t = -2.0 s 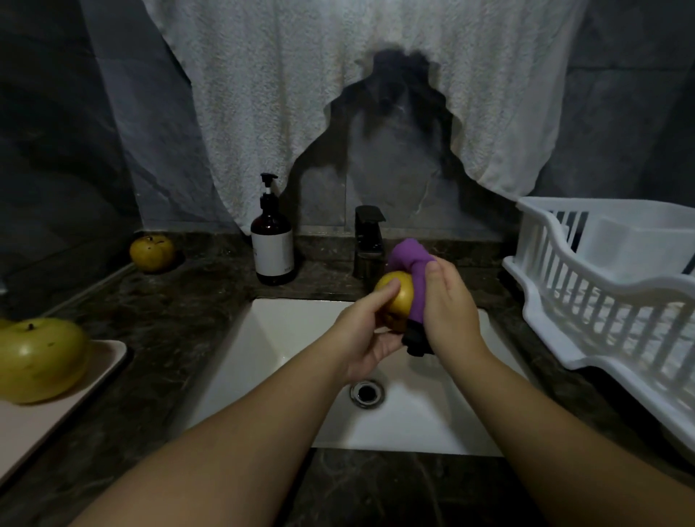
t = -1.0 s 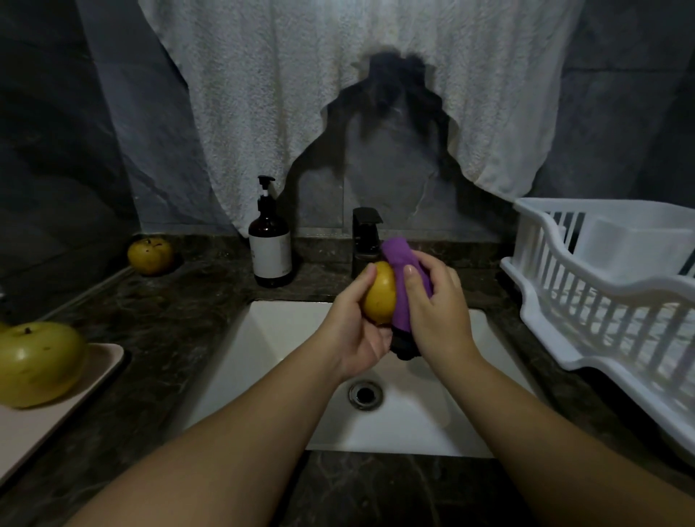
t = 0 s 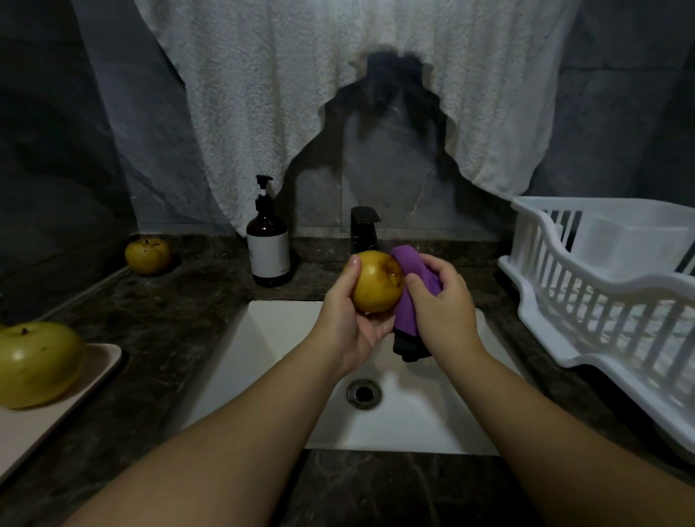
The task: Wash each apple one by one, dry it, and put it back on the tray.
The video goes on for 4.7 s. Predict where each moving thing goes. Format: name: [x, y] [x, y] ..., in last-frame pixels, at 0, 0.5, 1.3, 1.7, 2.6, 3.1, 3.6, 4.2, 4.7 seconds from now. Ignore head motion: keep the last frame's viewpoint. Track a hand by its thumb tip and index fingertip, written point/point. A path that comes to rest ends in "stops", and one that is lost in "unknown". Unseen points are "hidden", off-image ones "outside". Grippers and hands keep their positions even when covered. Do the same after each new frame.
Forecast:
yellow-brown blemished apple: [376, 283] [389, 292] [398, 288] [392, 290] [426, 260] [477, 262] [462, 256] [328, 265] [45, 346]
purple cloth with black trim: [413, 293] [407, 285] [424, 286] [409, 281] [481, 241] [592, 265] [560, 268] stops
left hand: [367, 257]/[386, 273] [385, 272]/[398, 274] [377, 270]/[412, 287] [393, 275]/[401, 272] [427, 234]/[430, 244] [471, 233]/[468, 252] [451, 227]/[453, 245] [288, 238]/[318, 272] outside/[21, 348]
right hand: [410, 269]/[417, 250] [418, 259]/[414, 248] [441, 257]/[428, 250] [417, 252]/[409, 240] [468, 217]/[473, 200] [609, 253]/[595, 246] [582, 208]/[573, 186] [304, 274]/[332, 224] [4, 395]/[53, 290]

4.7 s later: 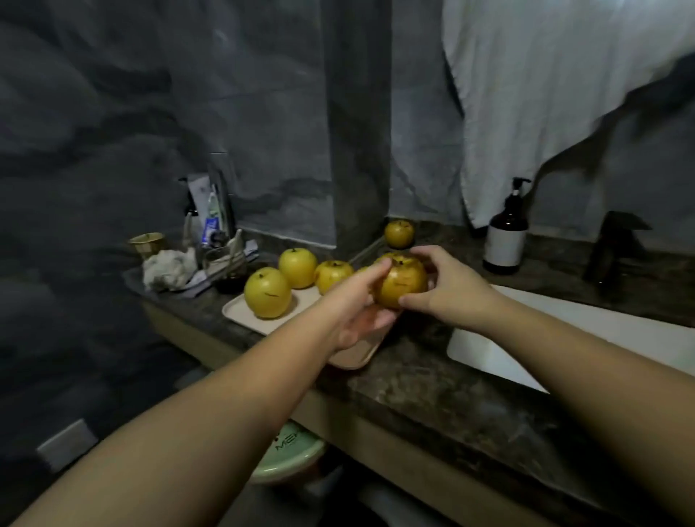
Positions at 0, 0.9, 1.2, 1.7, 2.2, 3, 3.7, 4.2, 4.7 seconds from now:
yellow-brown blemished apple: [399, 281] [317, 309] [317, 310] [320, 312] [320, 312] [320, 312] [320, 312] hidden hidden
small yellow spotted apple: [400, 234] [400, 234] [400, 234] [400, 234] [400, 234] [433, 216] [588, 277] [588, 305] [605, 307]
left hand: [391, 263]/[399, 279] [297, 286]/[305, 303] [299, 282]/[301, 303] [373, 207]/[369, 223] [400, 196]/[389, 215] [426, 181]/[429, 209] [591, 253]/[588, 269] [589, 285]/[584, 295] [604, 287]/[603, 299]
right hand: [396, 302]/[408, 249] [319, 321]/[327, 289] [317, 323]/[326, 286] [393, 238]/[410, 213] [404, 233]/[420, 210] [428, 225]/[445, 207] [587, 295]/[604, 263] [633, 236]/[633, 233] [627, 242]/[635, 220]

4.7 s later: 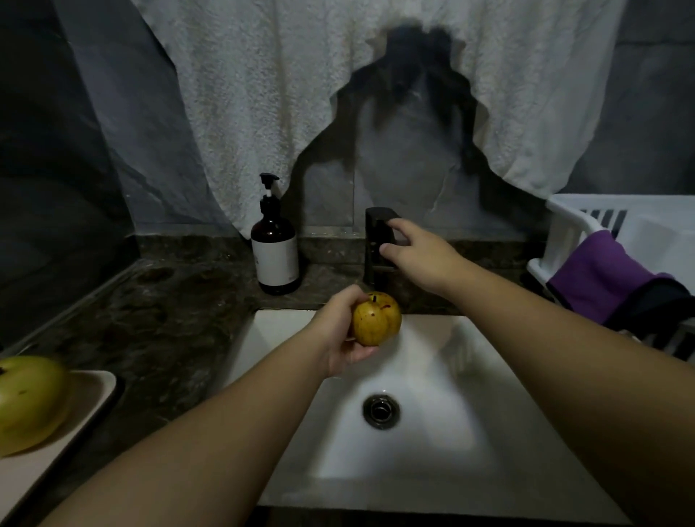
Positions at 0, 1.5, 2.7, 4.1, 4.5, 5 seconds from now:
small yellow spotted apple: [376, 318] [383, 316] [389, 323] [388, 316] [390, 322] [391, 327]
left hand: [370, 296]/[373, 309] [370, 285]/[383, 300] [381, 284]/[390, 306] [380, 282]/[383, 298] [376, 283]/[384, 302] [382, 283]/[389, 308]
right hand: [382, 242]/[387, 215] [385, 277]/[382, 296] [387, 287]/[383, 298] [403, 253]/[404, 276] [390, 286]/[380, 327] [393, 294]/[385, 317]

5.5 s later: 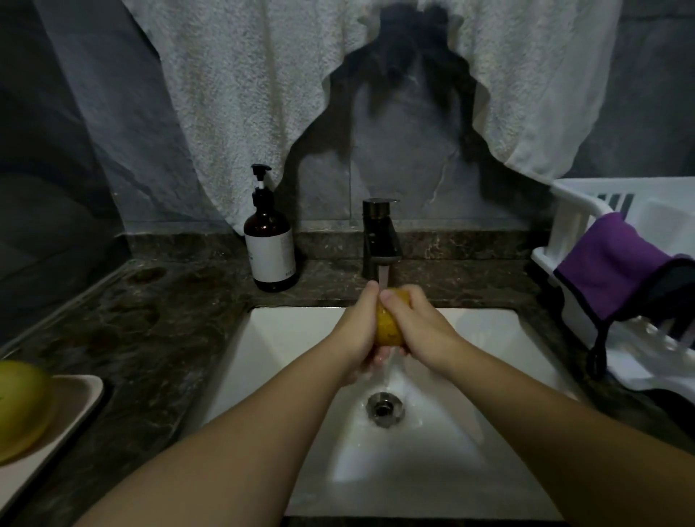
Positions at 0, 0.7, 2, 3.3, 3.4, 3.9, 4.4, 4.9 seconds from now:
small yellow spotted apple: [392, 317] [384, 331] [378, 324] [376, 327] [381, 325] [377, 335] [382, 331] [385, 322]
left hand: [375, 278]/[394, 317] [385, 285]/[400, 313] [372, 289]/[379, 303] [369, 283]/[384, 313] [372, 286]/[375, 306] [369, 286]/[384, 315] [375, 289]/[383, 313] [369, 280]/[376, 300]
right hand: [392, 282]/[391, 297] [384, 287]/[381, 294] [376, 283]/[374, 296] [374, 285]/[372, 294] [380, 281]/[373, 295] [374, 287]/[373, 307] [376, 288]/[375, 299] [382, 279]/[374, 294]

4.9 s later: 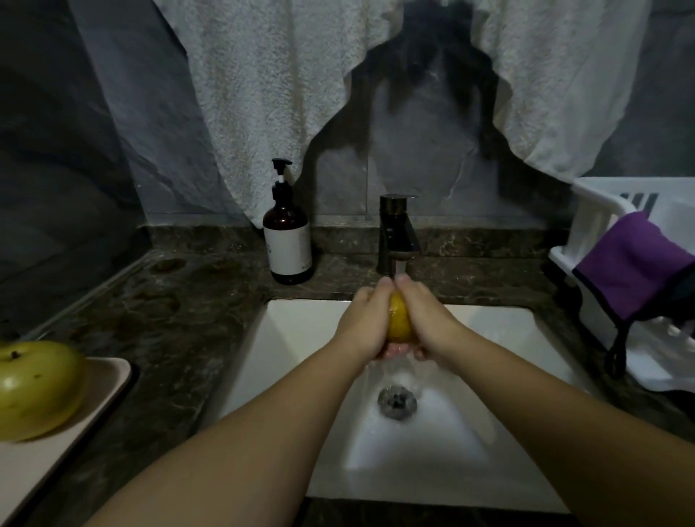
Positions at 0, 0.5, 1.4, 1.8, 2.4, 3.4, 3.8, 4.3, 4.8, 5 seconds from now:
small yellow spotted apple: [400, 316] [395, 317] [398, 323] [397, 322] [403, 314] [399, 310] [402, 313] [409, 334] [417, 320] [418, 328]
left hand: [385, 275]/[391, 295] [384, 279]/[404, 318] [389, 293]/[401, 311] [391, 293]/[401, 310] [399, 278]/[410, 315] [406, 288]/[394, 297] [408, 288]/[393, 300] [424, 315]/[409, 326] [383, 278]/[393, 313] [380, 278]/[390, 308]
right hand: [399, 274]/[389, 289] [388, 284]/[386, 294] [388, 327]/[389, 290] [386, 327]/[394, 295] [385, 304]/[400, 292] [422, 242]/[418, 224] [387, 214]/[385, 193] [386, 361]/[398, 298] [395, 337]/[421, 287] [396, 337]/[420, 289]

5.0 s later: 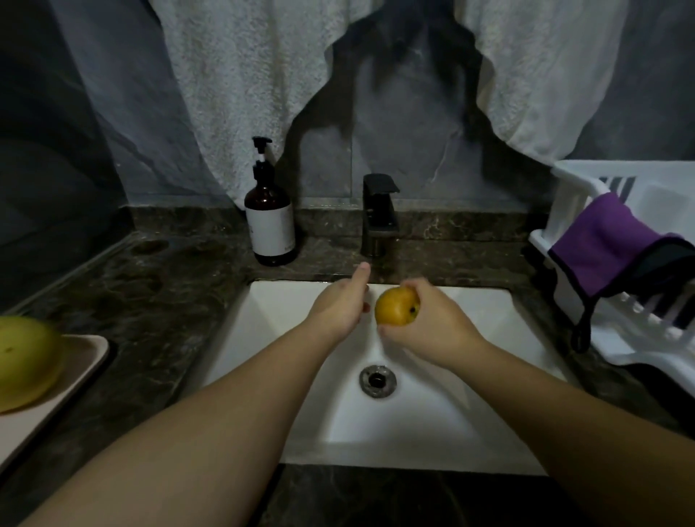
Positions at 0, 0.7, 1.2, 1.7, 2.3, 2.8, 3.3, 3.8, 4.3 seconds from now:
small yellow spotted apple: [397, 308] [407, 309] [410, 303] [392, 297] [360, 318] [285, 276] [291, 261] [276, 260] [278, 260]
left hand: [361, 259]/[372, 289] [361, 323]/[365, 311] [374, 294]/[380, 292] [418, 301]/[387, 295] [383, 323]/[351, 308] [284, 248]/[284, 272] [270, 235]/[285, 261] [252, 235]/[275, 259] [255, 235]/[275, 255]
right hand: [375, 317]/[401, 270] [386, 314]/[413, 271] [387, 315]/[414, 271] [374, 331]/[391, 268] [412, 327]/[412, 324] [304, 232]/[299, 215] [258, 138]/[259, 159] [268, 152]/[263, 146] [267, 151]/[259, 146]

